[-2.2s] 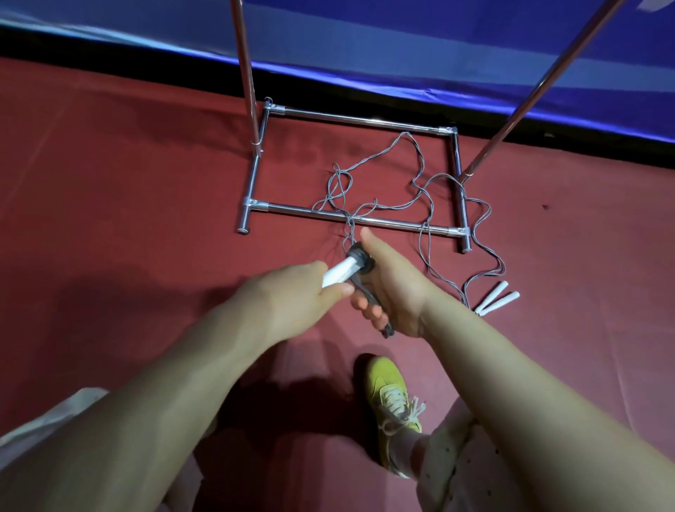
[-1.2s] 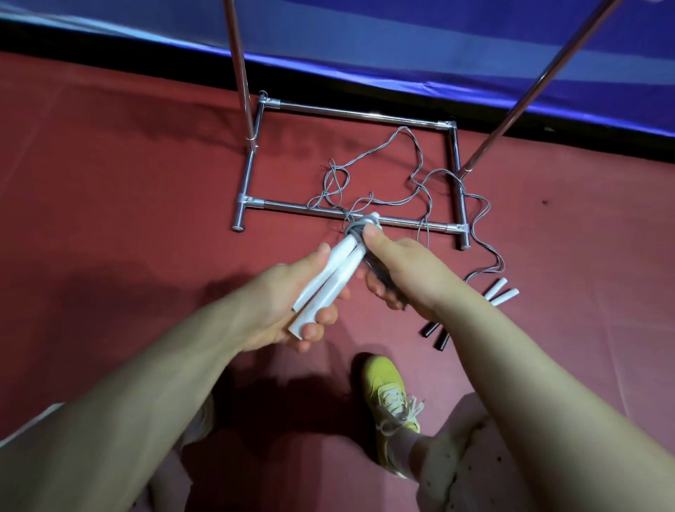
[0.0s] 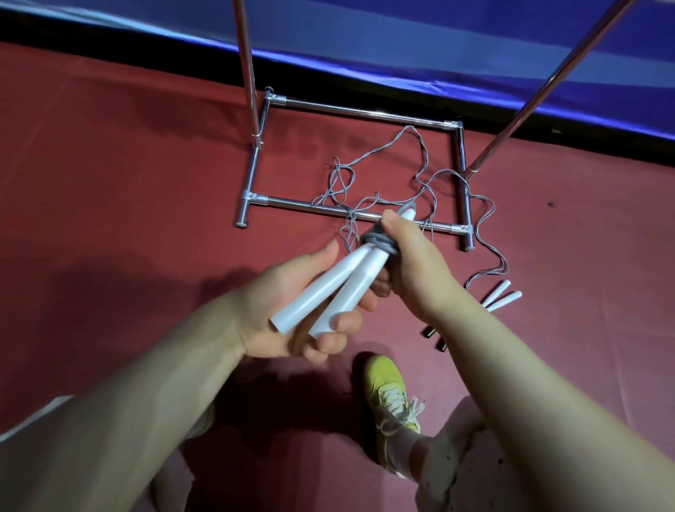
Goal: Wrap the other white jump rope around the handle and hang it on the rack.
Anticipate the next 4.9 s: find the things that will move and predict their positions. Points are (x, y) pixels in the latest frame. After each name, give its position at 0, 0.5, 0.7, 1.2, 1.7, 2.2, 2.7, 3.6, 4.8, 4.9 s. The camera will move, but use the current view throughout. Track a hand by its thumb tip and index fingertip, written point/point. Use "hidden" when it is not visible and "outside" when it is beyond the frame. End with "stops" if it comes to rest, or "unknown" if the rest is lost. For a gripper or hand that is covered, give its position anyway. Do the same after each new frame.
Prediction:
white-handled jump rope with gray cord: (364, 259) (342, 261) (343, 255) (361, 257) (339, 252) (341, 258) (363, 249) (345, 251) (341, 257) (339, 264)
left hand: (347, 240)/(376, 312) (331, 251)/(336, 303) (340, 256)/(312, 290) (345, 240)/(374, 318) (328, 239)/(333, 296) (340, 271)/(310, 275) (329, 243)/(368, 316) (345, 261)/(311, 279) (325, 240)/(335, 308) (325, 249)/(331, 314)
right hand: (374, 215)/(378, 262) (354, 232)/(367, 296) (355, 223)/(348, 281) (370, 221)/(372, 252) (354, 227)/(355, 275) (343, 228)/(361, 278) (375, 224)/(379, 259) (353, 219)/(357, 267) (366, 215)/(335, 264) (362, 221)/(336, 278)

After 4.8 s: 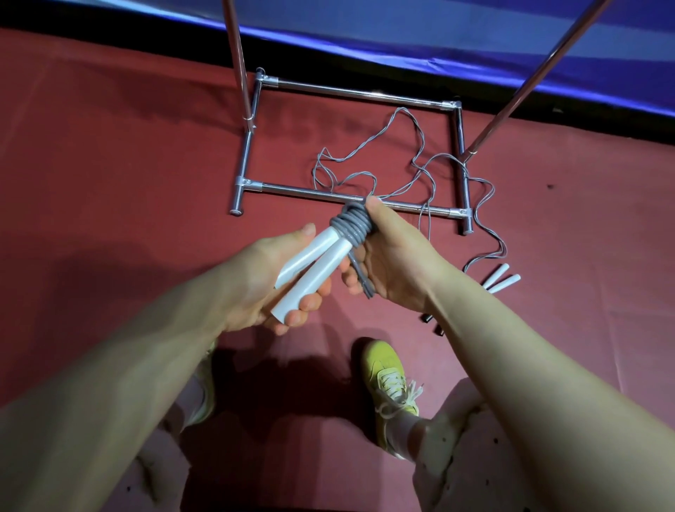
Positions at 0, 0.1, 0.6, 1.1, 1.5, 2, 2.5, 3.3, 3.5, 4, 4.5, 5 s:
white-handled jump rope with gray cord: (335, 241) (334, 248) (331, 251) (335, 239) (334, 239) (336, 231) (323, 231) (332, 235) (329, 235) (344, 228) (337, 241) (340, 221)
left hand: (318, 223)/(330, 293) (319, 232)/(326, 299) (316, 233)/(318, 293) (323, 245)/(298, 264) (342, 263)/(325, 280) (319, 216)/(345, 281) (332, 236)/(309, 266) (339, 254)/(336, 286) (334, 252)/(330, 278) (329, 243)/(343, 289) (336, 271)/(314, 277) (310, 217)/(354, 275)
right hand: (361, 197)/(329, 248) (357, 203)/(331, 263) (357, 212)/(350, 276) (348, 205)/(329, 265) (340, 207)/(335, 255) (345, 208)/(328, 249) (344, 197)/(332, 261) (342, 198)/(355, 262) (347, 207)/(346, 269) (355, 194)/(348, 241) (342, 206)/(346, 267) (354, 192)/(350, 256)

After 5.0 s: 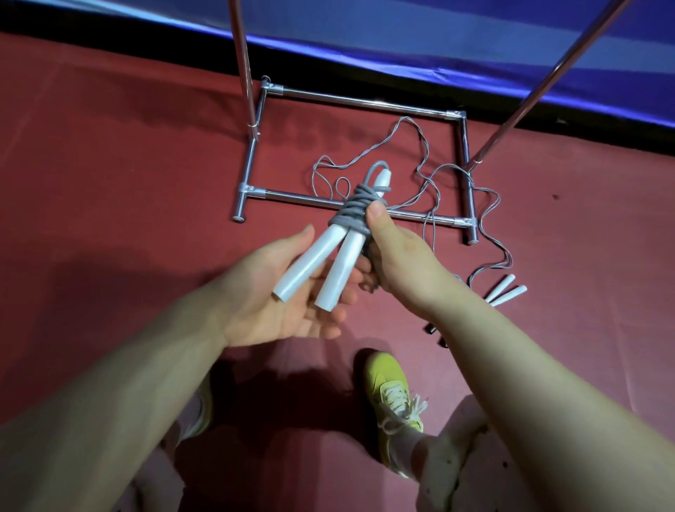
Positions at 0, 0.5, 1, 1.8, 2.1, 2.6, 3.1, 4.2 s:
white-handled jump rope with gray cord: (347, 229) (336, 249) (352, 242) (336, 231) (335, 246) (347, 240) (342, 232) (389, 281)
left hand: (316, 225)/(361, 286) (319, 240)/(330, 290) (361, 264)/(336, 283) (314, 218)/(338, 285) (326, 242)/(305, 293) (358, 281)/(350, 313) (349, 252)/(347, 286) (413, 329)/(354, 340)
right hand: (363, 199)/(357, 266) (351, 224)/(351, 282) (354, 218)/(352, 246) (353, 209)/(353, 269) (344, 219)/(338, 282) (349, 213)/(339, 260) (351, 196)/(315, 249) (400, 226)/(374, 277)

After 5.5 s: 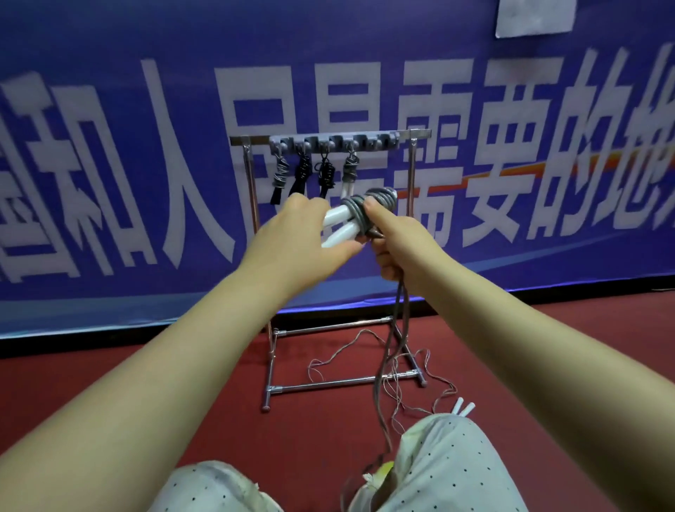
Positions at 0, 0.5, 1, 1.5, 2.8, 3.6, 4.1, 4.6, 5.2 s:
white-handled jump rope with gray cord: (352, 215) (333, 166) (342, 173) (344, 158) (368, 298) (375, 330) (367, 318) (382, 329) (397, 346)
left hand: (358, 238)/(326, 228) (303, 162)/(338, 229) (337, 198)/(324, 212) (285, 166)/(375, 237) (346, 311)/(337, 325) (310, 312)/(373, 398) (320, 307)/(371, 388) (378, 348)/(352, 355) (320, 329)/(409, 408)
right hand: (363, 199)/(364, 241) (351, 145)/(343, 195) (350, 140)/(352, 201) (358, 139)/(360, 181) (384, 274)/(362, 323) (388, 313)/(389, 348) (407, 295)/(391, 372) (412, 315)/(401, 380) (409, 319)/(392, 363)

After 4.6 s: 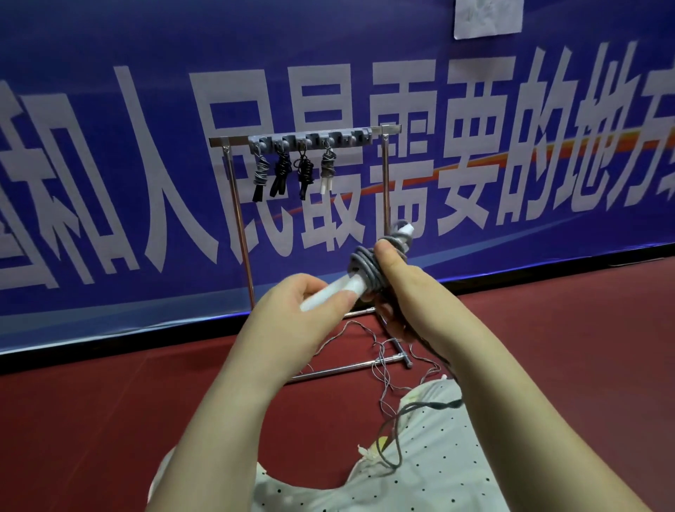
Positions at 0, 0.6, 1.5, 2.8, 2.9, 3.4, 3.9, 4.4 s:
white-handled jump rope with gray cord: (361, 274) (372, 280) (363, 288) (344, 300) (347, 296) (345, 307) (331, 291) (329, 296)
left hand: (358, 286)/(339, 299) (311, 271)/(385, 328) (351, 306)/(342, 298) (352, 310)/(316, 330) (359, 313)/(330, 320) (324, 279)/(376, 335) (329, 286)/(331, 321) (332, 303)/(336, 320)
right hand: (383, 259)/(380, 317) (380, 258)/(369, 291) (366, 261)/(372, 313) (344, 268)/(356, 316) (346, 272)/(358, 312) (350, 273)/(335, 311) (349, 280)/(347, 266) (337, 261)/(331, 297)

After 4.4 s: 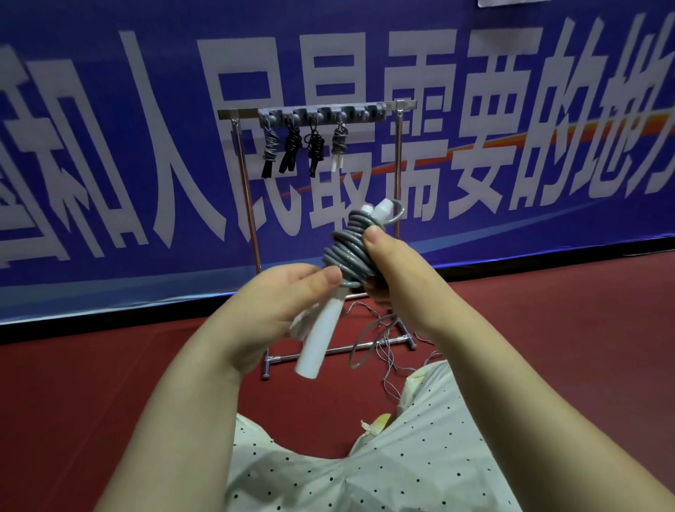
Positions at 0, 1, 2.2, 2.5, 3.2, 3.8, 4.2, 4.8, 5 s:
white-handled jump rope with gray cord: (346, 266) (334, 285) (365, 289) (351, 285) (346, 294) (332, 282) (335, 288) (328, 280) (310, 269)
left hand: (351, 272)/(352, 291) (314, 255)/(380, 322) (394, 297)/(382, 316) (375, 304)/(348, 321) (347, 268)/(363, 319) (356, 291)/(346, 265) (365, 303)/(359, 270) (351, 280)/(343, 257) (338, 269)/(321, 237)
right hand: (355, 232)/(348, 267) (345, 240)/(330, 289) (384, 233)/(347, 276) (368, 259)/(358, 264) (353, 254)/(385, 294) (350, 267)/(333, 271) (360, 307)/(336, 275) (371, 294)/(357, 277) (389, 251)/(384, 272)

